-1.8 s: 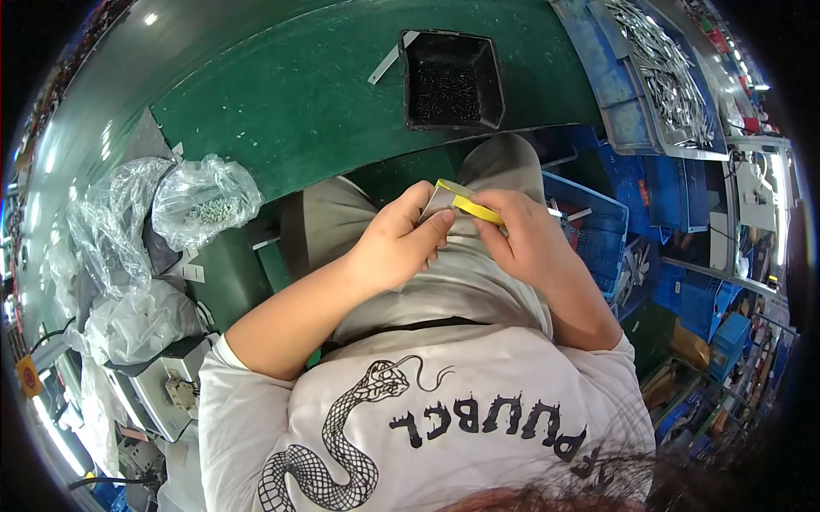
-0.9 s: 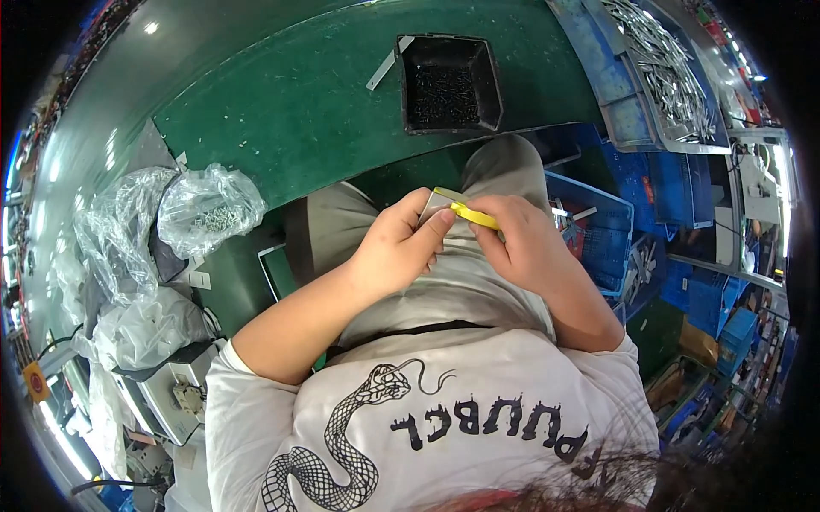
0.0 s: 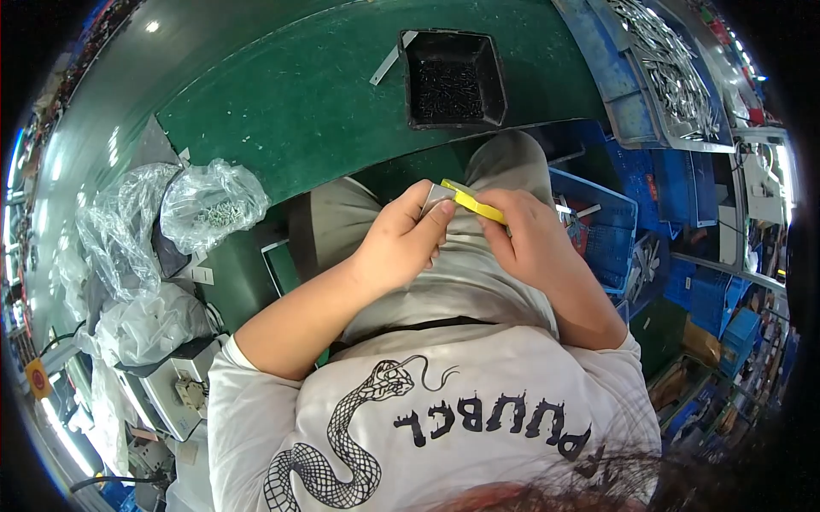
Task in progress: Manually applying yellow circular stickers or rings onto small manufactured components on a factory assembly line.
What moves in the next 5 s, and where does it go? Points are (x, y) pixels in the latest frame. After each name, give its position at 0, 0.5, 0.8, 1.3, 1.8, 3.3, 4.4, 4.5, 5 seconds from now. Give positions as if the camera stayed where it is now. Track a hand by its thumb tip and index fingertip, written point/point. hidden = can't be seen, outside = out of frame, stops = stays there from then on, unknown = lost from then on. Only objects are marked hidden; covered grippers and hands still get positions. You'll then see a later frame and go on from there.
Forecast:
flat silver metal strip: (434, 205) (435, 207) (435, 206) (436, 207) (418, 239) (427, 248) (425, 247) (425, 248) (416, 253)
right hand: (486, 222)/(484, 197) (484, 222)/(480, 199) (484, 222)/(481, 199) (484, 222)/(480, 199) (487, 226)/(475, 205) (498, 222)/(484, 204) (496, 222)/(481, 204) (494, 222)/(479, 205) (482, 231)/(466, 213)

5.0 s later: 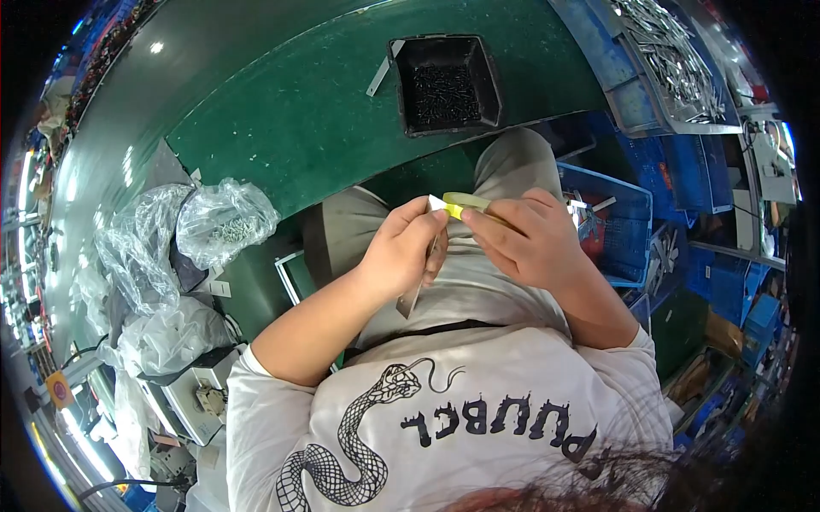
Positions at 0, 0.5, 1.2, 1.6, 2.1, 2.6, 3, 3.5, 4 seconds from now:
yellow tape roll: (477, 209) (481, 208) (480, 212) (488, 208) (495, 211) (490, 210) stops
left hand: (440, 210)/(445, 228) (427, 203)/(430, 234) (408, 194)/(415, 240) (407, 187)/(415, 228) (431, 210)/(434, 213) (438, 209)/(448, 217) (440, 206)/(446, 221) (441, 207)/(442, 225) (436, 208)/(436, 226)
right hand: (485, 234)/(466, 217) (492, 229)/(467, 212) (486, 237)/(463, 218) (495, 234)/(474, 215) (507, 234)/(484, 220) (503, 233)/(477, 218) (497, 236)/(475, 222) (492, 241)/(469, 226) (493, 245)/(471, 230)

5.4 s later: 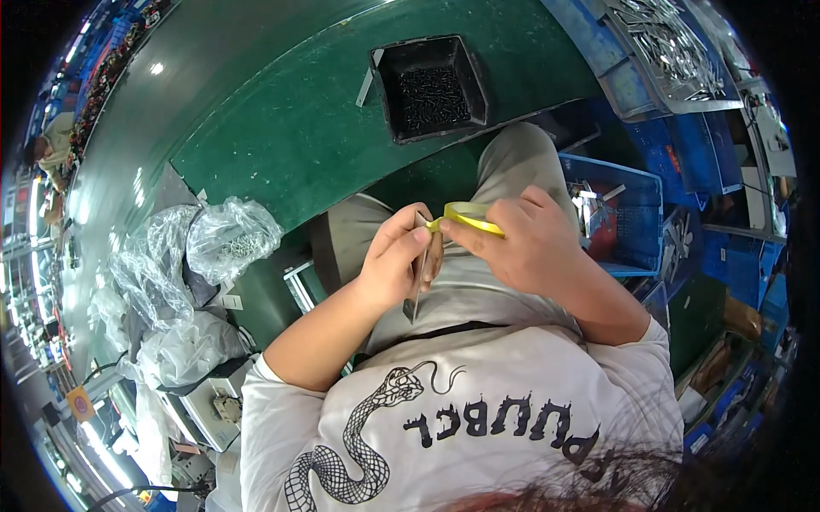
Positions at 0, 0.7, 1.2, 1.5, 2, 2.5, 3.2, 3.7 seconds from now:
flat silver metal strip: (419, 266) (423, 226) (420, 228) (416, 259) (419, 259) (422, 259) (426, 254) (427, 254)
left hand: (422, 226)/(427, 241) (433, 229)/(441, 213) (431, 225)/(441, 200) (434, 216)/(440, 202) (422, 200)/(439, 204) stops
right hand: (477, 243)/(445, 225) (476, 235)/(442, 220) (474, 232)/(441, 215) stops

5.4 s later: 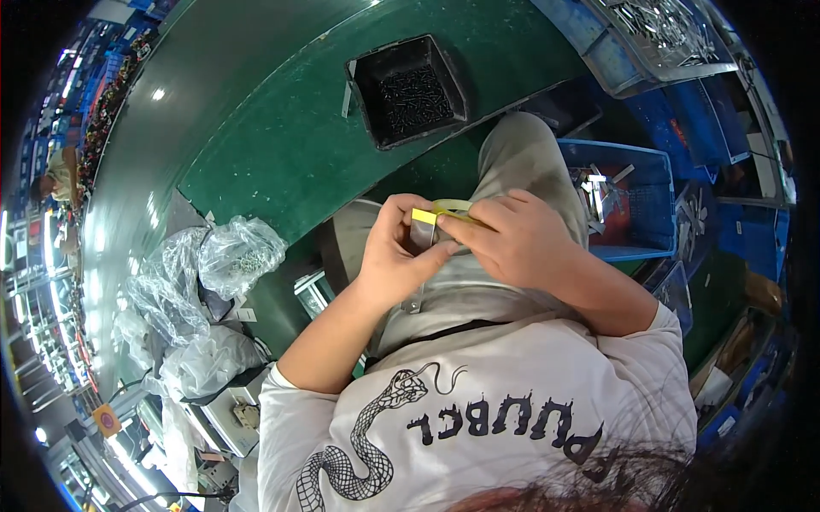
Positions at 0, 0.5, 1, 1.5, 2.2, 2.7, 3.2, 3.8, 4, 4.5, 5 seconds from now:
yellow tape roll: (461, 211) (458, 204) (456, 194) (461, 191) (460, 199) (454, 185) (421, 71) (414, 66) (421, 59) (507, 22) (510, 43)
flat silver metal strip: (420, 259) (413, 247) (410, 241) (412, 245) (413, 252) (402, 243) (354, 172) (340, 153) (337, 148) (338, 194) hidden
left hand: (437, 225)/(426, 204) (427, 223)/(402, 196) (421, 209)/(418, 194) (412, 206)/(415, 194) (417, 206)/(418, 200) (410, 191)/(410, 199) (359, 88)/(353, 107) (352, 74)/(342, 84) (328, 74)/(321, 86) (284, 140)/(290, 149) (407, 217)/(420, 222)
right hand: (473, 245)/(446, 222) (472, 231)/(443, 210) (473, 225)/(443, 202) (478, 222)/(445, 198) (480, 224)/(442, 202) (464, 222)/(433, 200) (420, 108)/(393, 90) (385, 105)/(386, 95) (390, 103)/(392, 93) (493, 47)/(473, 23) (454, 229)/(437, 216)

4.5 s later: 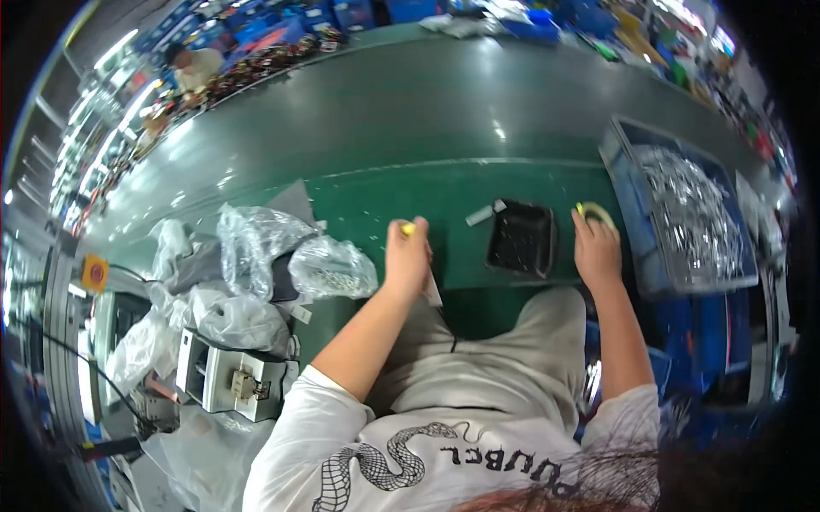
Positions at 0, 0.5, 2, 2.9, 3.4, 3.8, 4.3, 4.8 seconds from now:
yellow tape roll: (594, 219) (589, 234) (589, 234) (589, 234) (589, 234) (589, 234) (589, 221) (549, 303)
flat silver metal strip: hidden hidden hidden (701, 224) (507, 331) (489, 326) stops
left hand: (417, 218)/(415, 226) (487, 316)/(489, 324) (501, 333)/(503, 326) (513, 333)/(514, 326) (510, 338)/(521, 338) (504, 307)/(514, 312) (501, 300)/(507, 304) (504, 301)/(504, 307)
right hand: (578, 233)/(574, 211) (495, 345)/(487, 331) (680, 225)/(681, 225) (728, 213)/(731, 211) (516, 317)/(516, 317) (566, 248)/(579, 239) (579, 225)/(583, 229) (573, 312)/(570, 306)

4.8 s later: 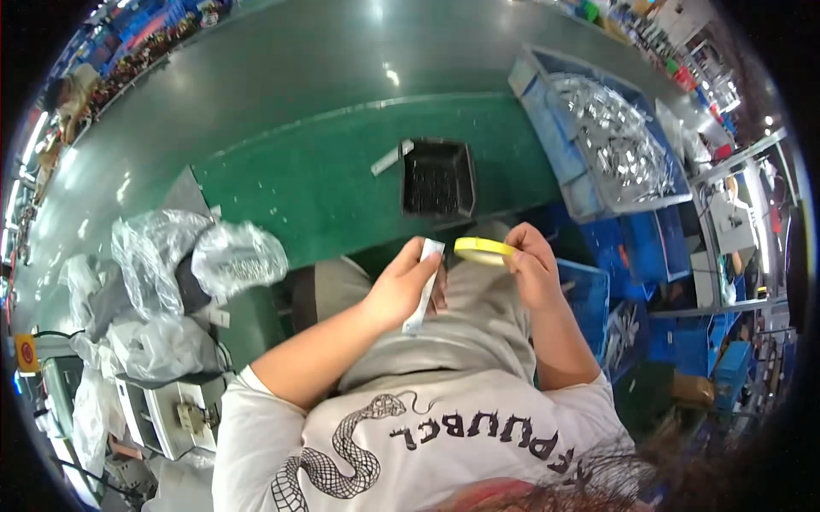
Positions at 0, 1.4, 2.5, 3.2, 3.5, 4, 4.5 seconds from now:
yellow tape roll: (486, 251) (469, 266) stops
left hand: (436, 256)/(436, 262) (443, 272)/(436, 281) (439, 275)/(437, 288) (442, 286)/(425, 265) (435, 280)/(435, 264) (432, 277)/(436, 271) (429, 274)/(433, 276)
right hand: (512, 256)/(507, 250) (477, 289)/(481, 279) (476, 287)/(474, 272) (473, 295)/(460, 278) (468, 293)/(455, 275) (462, 293)/(452, 272) (460, 290)/(449, 270)

